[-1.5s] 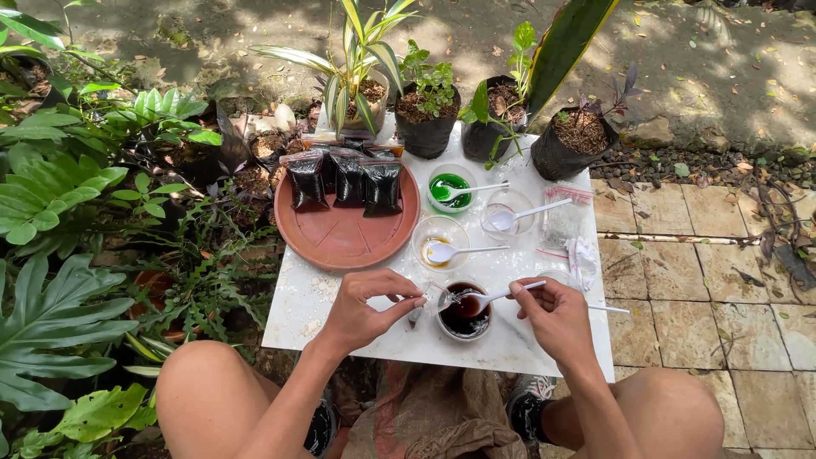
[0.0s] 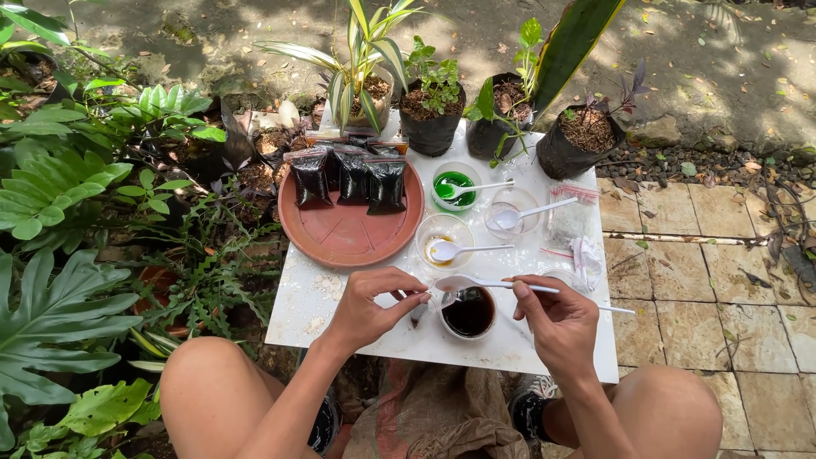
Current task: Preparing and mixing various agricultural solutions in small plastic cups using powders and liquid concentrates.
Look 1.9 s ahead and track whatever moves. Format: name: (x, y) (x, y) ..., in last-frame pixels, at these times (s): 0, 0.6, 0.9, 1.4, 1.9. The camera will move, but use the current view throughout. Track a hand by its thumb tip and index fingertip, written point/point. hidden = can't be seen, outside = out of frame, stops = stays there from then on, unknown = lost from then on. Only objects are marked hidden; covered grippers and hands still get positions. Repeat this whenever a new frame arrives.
white plastic spoon: (490, 284) (514, 282) (500, 295) stops
right hand: (516, 288)/(514, 281) (541, 278)/(538, 276) (521, 286)/(518, 285) (507, 290)/(507, 289) (518, 287)/(516, 287)

